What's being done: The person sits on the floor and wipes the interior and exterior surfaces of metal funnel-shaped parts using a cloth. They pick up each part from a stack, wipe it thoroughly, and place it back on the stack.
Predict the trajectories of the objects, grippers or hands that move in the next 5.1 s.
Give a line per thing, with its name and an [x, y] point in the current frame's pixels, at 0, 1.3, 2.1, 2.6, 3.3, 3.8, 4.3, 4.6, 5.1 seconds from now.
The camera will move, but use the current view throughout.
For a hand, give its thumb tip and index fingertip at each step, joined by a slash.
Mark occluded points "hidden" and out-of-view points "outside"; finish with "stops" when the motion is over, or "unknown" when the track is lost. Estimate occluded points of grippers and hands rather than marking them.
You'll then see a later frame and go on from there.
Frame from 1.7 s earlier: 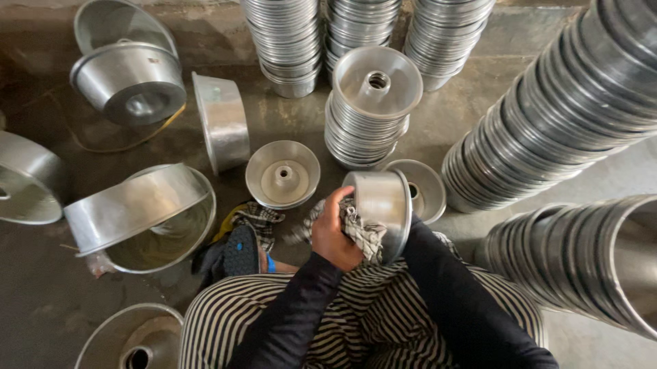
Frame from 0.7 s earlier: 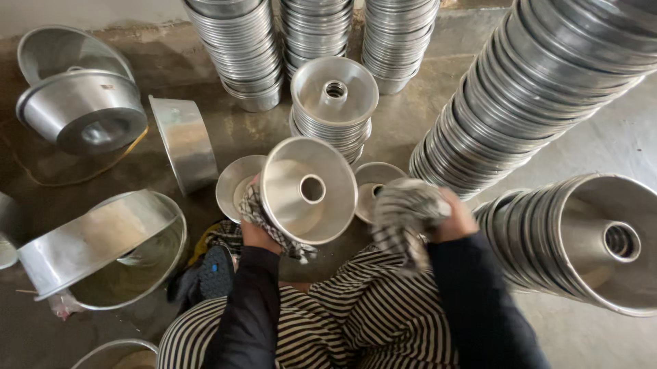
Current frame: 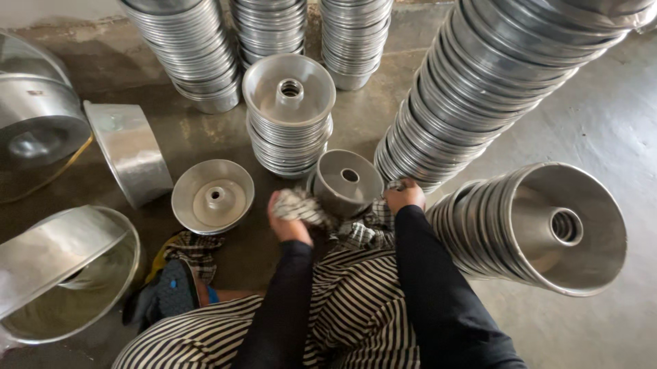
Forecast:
aluminium tube pan: [347, 182] [339, 193] stops
aluminium tube pan: [289, 90] [287, 67] [276, 82] [273, 82] [270, 161] [271, 202] [296, 213] [308, 225] [324, 230]
checkered cloth: [303, 209] [256, 120] [224, 165] [241, 145] [241, 214] [248, 225] [269, 227] [285, 238] [289, 232]
checkered cloth: [375, 220] [346, 110] [339, 110] [333, 113] [344, 206] [323, 186] hidden hidden hidden
left hand: [282, 195]/[277, 186] [241, 82]/[232, 80] [198, 153]/[195, 148] [224, 131]/[230, 119] [256, 159]/[266, 139] [266, 203]/[272, 188] [274, 224]/[286, 207] [288, 237]/[287, 217] [293, 252]/[293, 234]
right hand: [386, 189]/[401, 180] [334, 76]/[342, 71] [326, 113]/[334, 99] [324, 113]/[330, 100] [329, 165]/[332, 155] [289, 209]/[266, 175] [299, 224]/[290, 197] [300, 225]/[291, 198] [300, 219]/[296, 193]

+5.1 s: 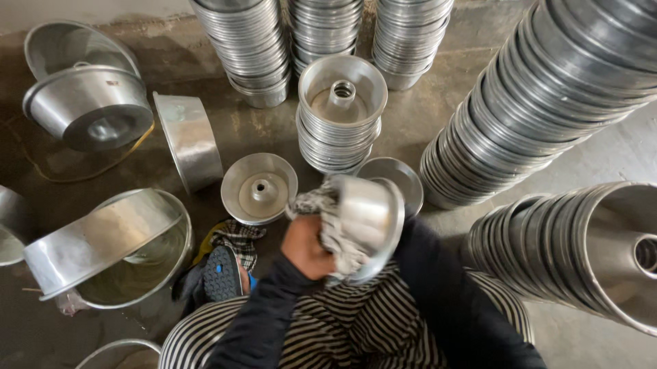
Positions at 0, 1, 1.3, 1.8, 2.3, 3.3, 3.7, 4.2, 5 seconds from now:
aluminium tube pan: [366, 225] [368, 224] [335, 225] [333, 218] [303, 184] [304, 183] [382, 172] [382, 188] [382, 188]
checkered cloth: [328, 225] [328, 221] [292, 253] [307, 246] [265, 214] [262, 219] [327, 204] [281, 143] [301, 120]
checkered cloth: hidden hidden [347, 219] [362, 210] [376, 170] [432, 175] [421, 214] [409, 158] [388, 120]
left hand: [332, 244]/[332, 227] [337, 246]/[326, 235] [312, 221]/[311, 214] [314, 217]/[319, 209] [268, 193]/[272, 180] [253, 189]/[274, 180] [320, 205]/[315, 179] [272, 130]/[272, 123] [296, 86]/[284, 87]
right hand: [339, 213]/[336, 188] [334, 211]/[336, 183] [321, 244]/[317, 217] [324, 233]/[323, 208] [375, 178]/[372, 159] [412, 178]/[419, 167] [420, 185]/[424, 178] [405, 118]/[418, 138] [377, 94]/[387, 94]

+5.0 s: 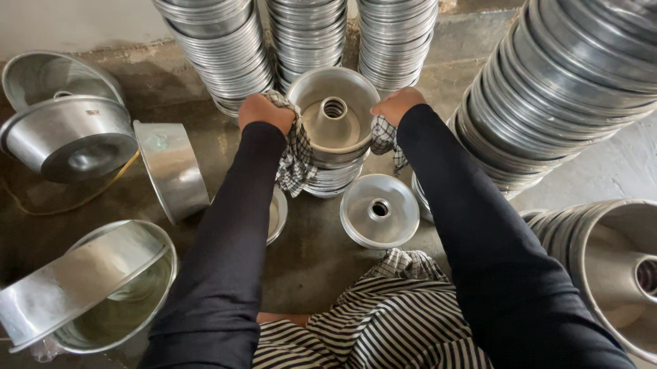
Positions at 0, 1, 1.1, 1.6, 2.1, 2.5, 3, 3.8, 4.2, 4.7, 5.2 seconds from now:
aluminium tube pan: [333, 110] [327, 98] [332, 83] [332, 106] [321, 112] [335, 205] [323, 246] [319, 276] [335, 274] [340, 278] [345, 287]
checkered cloth: [295, 144] [287, 135] [287, 124] [291, 165] [291, 159] [277, 221] [284, 256] [283, 269] [311, 266] [304, 261] [313, 270]
checkered cloth: [386, 138] [374, 144] [379, 134] [383, 144] [370, 151] [382, 236] [456, 188] [344, 238] hidden hidden hidden
left hand: [288, 109]/[275, 109] [282, 96]/[273, 96] [281, 94]/[270, 92] [282, 157]/[281, 147] [285, 158]/[279, 141] [279, 223]/[274, 195] [270, 229]/[289, 219] [303, 258]/[300, 238] [322, 276]/[318, 249] [318, 285]/[309, 260] [331, 300]/[327, 269]
right hand: [374, 112]/[384, 112] [366, 108]/[371, 110] [374, 101]/[374, 96] [380, 126]/[389, 96] [373, 130]/[381, 105] [380, 190]/[374, 186] [476, 205]/[469, 181] [325, 290]/[315, 276] [362, 214]/[334, 211] [352, 219]/[324, 221] [354, 217]/[329, 217]

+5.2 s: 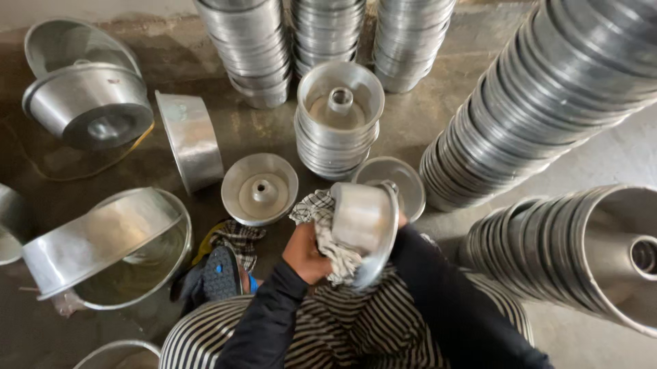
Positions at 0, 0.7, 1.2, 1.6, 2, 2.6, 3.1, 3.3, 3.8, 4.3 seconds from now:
aluminium tube pan: [364, 228] [338, 222] [345, 223] [365, 224] [375, 229] [360, 225] [317, 211] [303, 203] [319, 206] [342, 190]
checkered cloth: [327, 232] [308, 243] [311, 234] [319, 223] [334, 230] [324, 229] [279, 234] [256, 226] [287, 231] [324, 230]
checkered cloth: hidden [359, 207] [350, 203] hidden hidden hidden [338, 225] [375, 199] [338, 223] [379, 194]
left hand: [344, 259]/[340, 232] [316, 217]/[329, 212] [320, 213]/[328, 207] [336, 235]/[339, 220] [350, 250]/[340, 236] [335, 245]/[332, 220] [299, 219]/[297, 209] [276, 210]/[272, 198] [295, 213]/[290, 202] [316, 223]/[315, 206]
right hand: [368, 186]/[344, 185] [356, 201]/[338, 196] [355, 206]/[341, 196] [359, 198]/[343, 191] [359, 195]/[344, 188] [357, 198]/[346, 189] [351, 224]/[340, 208] [389, 195]/[382, 181] [321, 253]/[308, 231] [353, 209]/[347, 195]

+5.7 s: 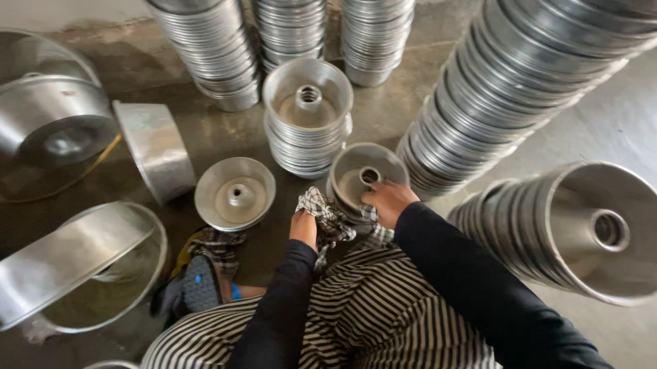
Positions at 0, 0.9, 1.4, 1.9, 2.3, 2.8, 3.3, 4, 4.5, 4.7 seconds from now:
aluminium tube pan: [308, 95] [306, 83] [307, 86] [307, 91] [309, 92] [313, 60] [309, 82] [289, 187] [278, 217] [294, 232]
checkered cloth: [324, 217] [275, 131] [274, 112] [284, 137] [276, 115] [281, 122] [283, 143] [275, 224] [269, 228] [289, 232]
checkered cloth: [375, 225] [363, 128] [357, 141] [360, 145] [366, 129] [368, 122] [361, 132] [367, 216] [304, 148] [309, 154]
left hand: [308, 200]/[315, 203] [270, 104]/[257, 108] [273, 95]/[266, 95] [282, 116]/[269, 114] [283, 101]/[268, 97] [274, 112]/[276, 104] [281, 148]/[274, 139] [273, 183]/[284, 172] [266, 201]/[287, 190] [305, 235]/[298, 215]
right hand: [380, 214]/[369, 201] [350, 105]/[366, 98] [356, 115]/[359, 112] [347, 120]/[360, 119] [356, 106]/[358, 86] [369, 90]/[380, 78] [363, 111]/[371, 102] [351, 181]/[344, 171] [308, 225]/[297, 198] [311, 252]/[297, 223]

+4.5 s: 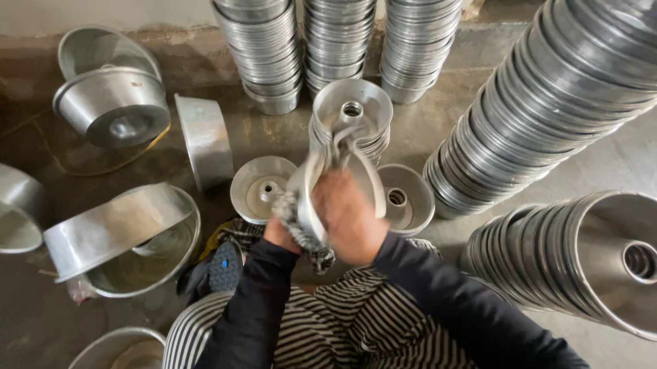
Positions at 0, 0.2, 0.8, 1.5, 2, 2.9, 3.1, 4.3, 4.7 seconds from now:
aluminium tube pan: [335, 195] [344, 217] [378, 242] [338, 224] [346, 233] [365, 219] [340, 217] [373, 234] [360, 229]
checkered cloth: [296, 220] [315, 226] [338, 241] [314, 240] [313, 237] [332, 222] [299, 224] [329, 225] [323, 234]
checkered cloth: [342, 147] [345, 153] [353, 168] [360, 184] hidden hidden [354, 195] hidden hidden
left hand: [295, 195]/[315, 187] [330, 230]/[324, 211] [343, 262]/[341, 237] [328, 247]/[334, 231] [331, 231]/[337, 219] [345, 242]/[339, 226] [308, 198]/[320, 202] [344, 257]/[338, 239] [332, 249]/[330, 232]
right hand: [336, 219]/[329, 192] [335, 247]/[325, 217] [346, 230]/[342, 199] [336, 252]/[329, 221] [336, 261]/[329, 229] [339, 227]/[337, 193] [326, 247]/[318, 213] [342, 230]/[340, 196] [336, 233]/[333, 198]

